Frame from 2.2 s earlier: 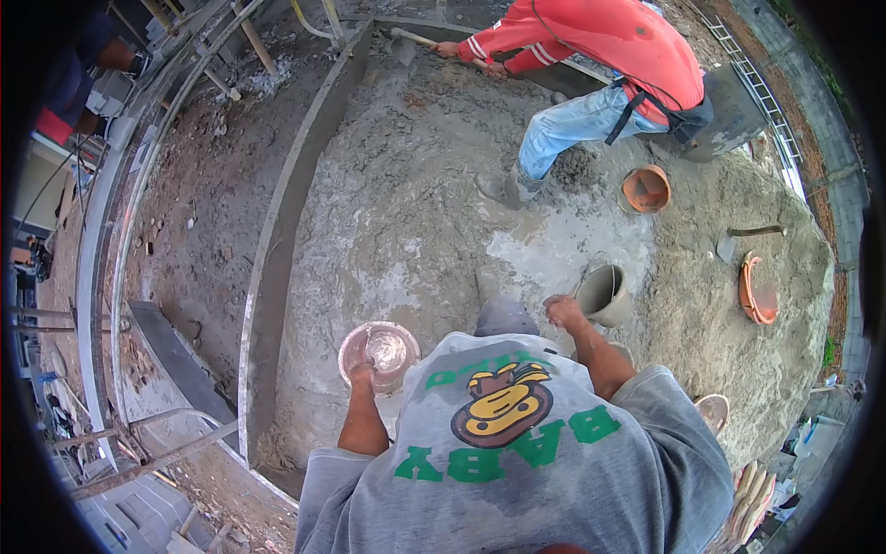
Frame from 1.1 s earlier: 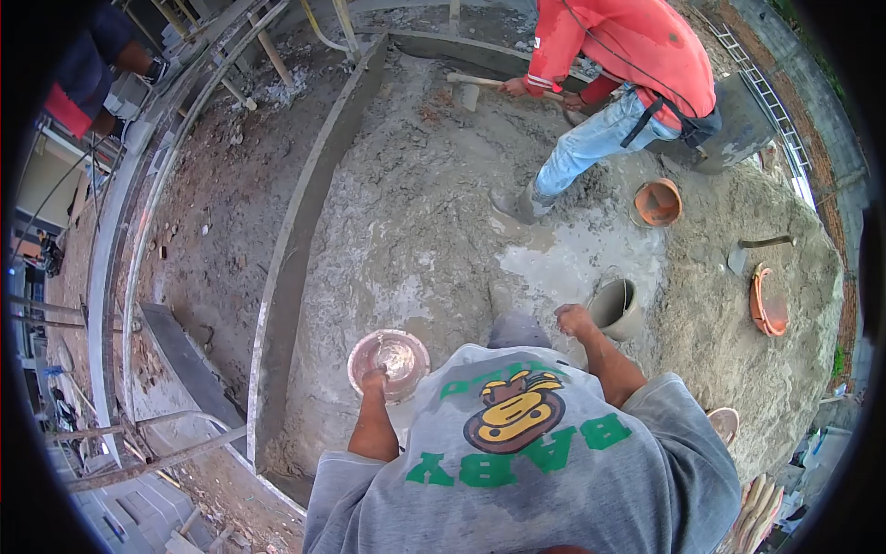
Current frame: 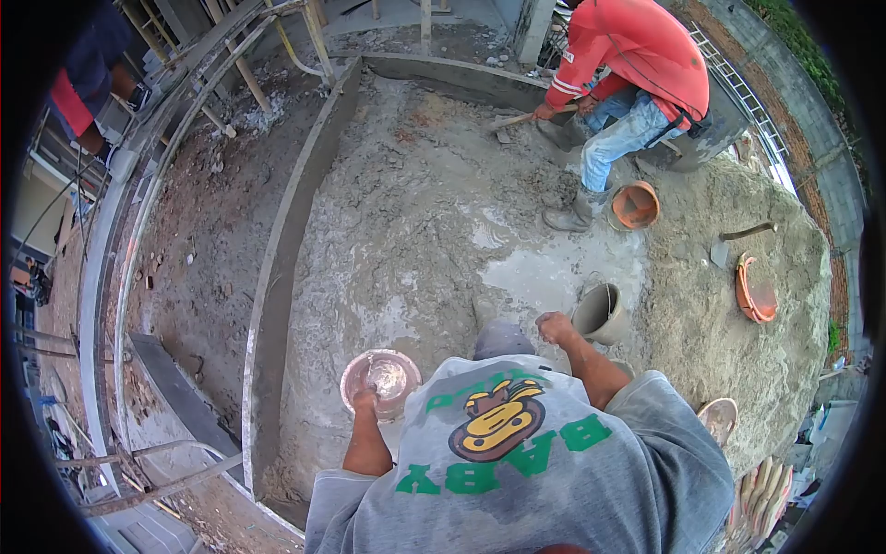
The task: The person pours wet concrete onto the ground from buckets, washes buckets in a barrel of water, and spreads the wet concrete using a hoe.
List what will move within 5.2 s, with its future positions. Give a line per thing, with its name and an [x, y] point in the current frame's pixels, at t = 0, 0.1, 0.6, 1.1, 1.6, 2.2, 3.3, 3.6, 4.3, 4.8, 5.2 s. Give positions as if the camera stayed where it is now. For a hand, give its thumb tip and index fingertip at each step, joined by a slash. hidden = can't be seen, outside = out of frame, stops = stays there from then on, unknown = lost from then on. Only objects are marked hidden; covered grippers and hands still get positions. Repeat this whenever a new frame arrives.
hoe with wooden handle: [527, 118] [527, 118] [527, 118] [527, 118] [527, 118] [527, 118] [414, 58] [407, 70] [373, 151] [417, 166] [478, 183]
left hand: [374, 383]/[372, 393] [373, 384]/[371, 393] [366, 397]/[370, 403] [378, 426]/[381, 431] [351, 399]/[356, 401] [381, 351]/[382, 353] [431, 260]/[433, 262] [465, 184]/[466, 187] [390, 198]/[385, 203] [482, 221]/[479, 228] [535, 237]/[533, 245]
right hand: [540, 328]/[536, 327] [542, 331]/[537, 329] [556, 314]/[551, 312] [551, 299]/[542, 294] [543, 279]/[539, 280] [512, 150]/[511, 148] [434, 60]/[429, 57] [424, 100]/[422, 100] [369, 153]/[371, 154] [432, 189]/[434, 190] [483, 200]/[485, 199]

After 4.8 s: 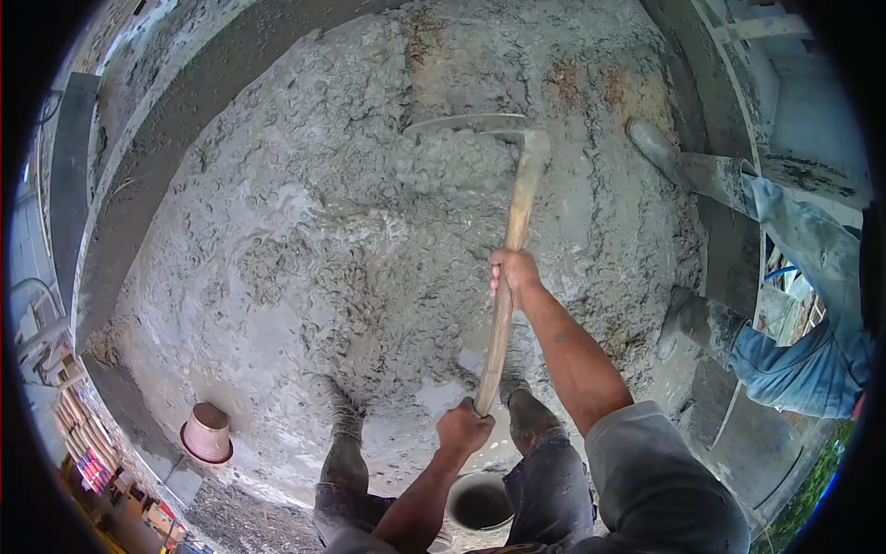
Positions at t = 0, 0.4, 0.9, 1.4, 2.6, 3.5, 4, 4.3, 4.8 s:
hoe with wooden handle: [516, 235] [561, 356] [576, 188] [548, 396] [506, 382] [483, 382] [292, 185] [356, 240] [518, 352]
left hand: [485, 418]/[472, 411] [504, 505]/[493, 495] [538, 327]/[527, 323] [485, 538]/[478, 523] [470, 520]/[461, 507] [487, 525]/[475, 519] [324, 307]/[316, 296] [403, 411]/[396, 401] [468, 495]/[463, 484]
right hand: [494, 259]/[496, 263] [530, 390]/[533, 394] [553, 191]/[553, 195] [513, 432]/[519, 428] [485, 397]/[490, 394] [469, 398]/[472, 400] [372, 119]/[371, 124] [376, 238]/[380, 242] [497, 364]/[500, 368]

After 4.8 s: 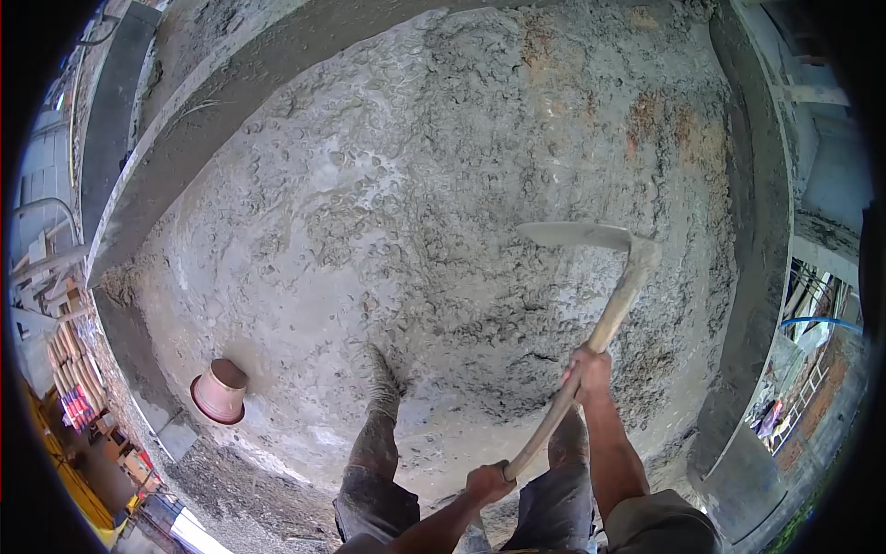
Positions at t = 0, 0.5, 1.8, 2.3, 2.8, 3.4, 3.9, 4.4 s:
hoe with wooden handle: [601, 341] [471, 197] [390, 257] [505, 394] [533, 228] [545, 427] [389, 185] [425, 397]
left hand: [515, 480]/[509, 469] [456, 372]/[450, 363] [405, 450]/[399, 446] outside [530, 403]/[520, 402] outside [367, 360]/[364, 356] [482, 540]/[475, 544]
right hand: [577, 350]/[579, 354] [452, 206]/[455, 208] [392, 233]/[412, 224] [488, 401]/[488, 405] [528, 195]/[528, 199] [529, 434]/[531, 434] [385, 159]/[387, 162] [416, 393]/[420, 395]

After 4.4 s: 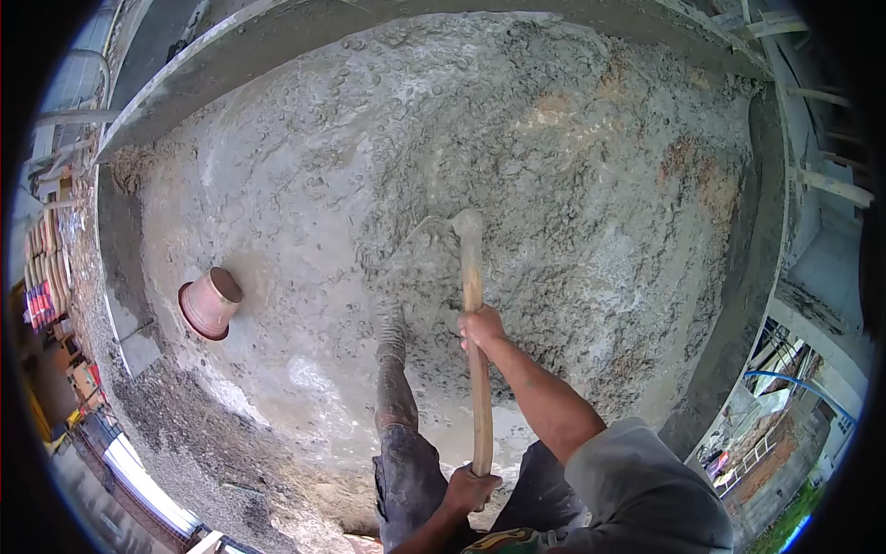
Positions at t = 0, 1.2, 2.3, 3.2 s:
hoe with wooden handle: [475, 325] [502, 384] [561, 396] [445, 213]
left hand: [502, 482]/[493, 487] [484, 532]/[478, 538] [516, 519]/[510, 518] [468, 368]/[463, 374]
right hand: [463, 322]/[464, 326] [489, 390]/[488, 394] [545, 411]/[548, 413] [431, 225]/[434, 227]

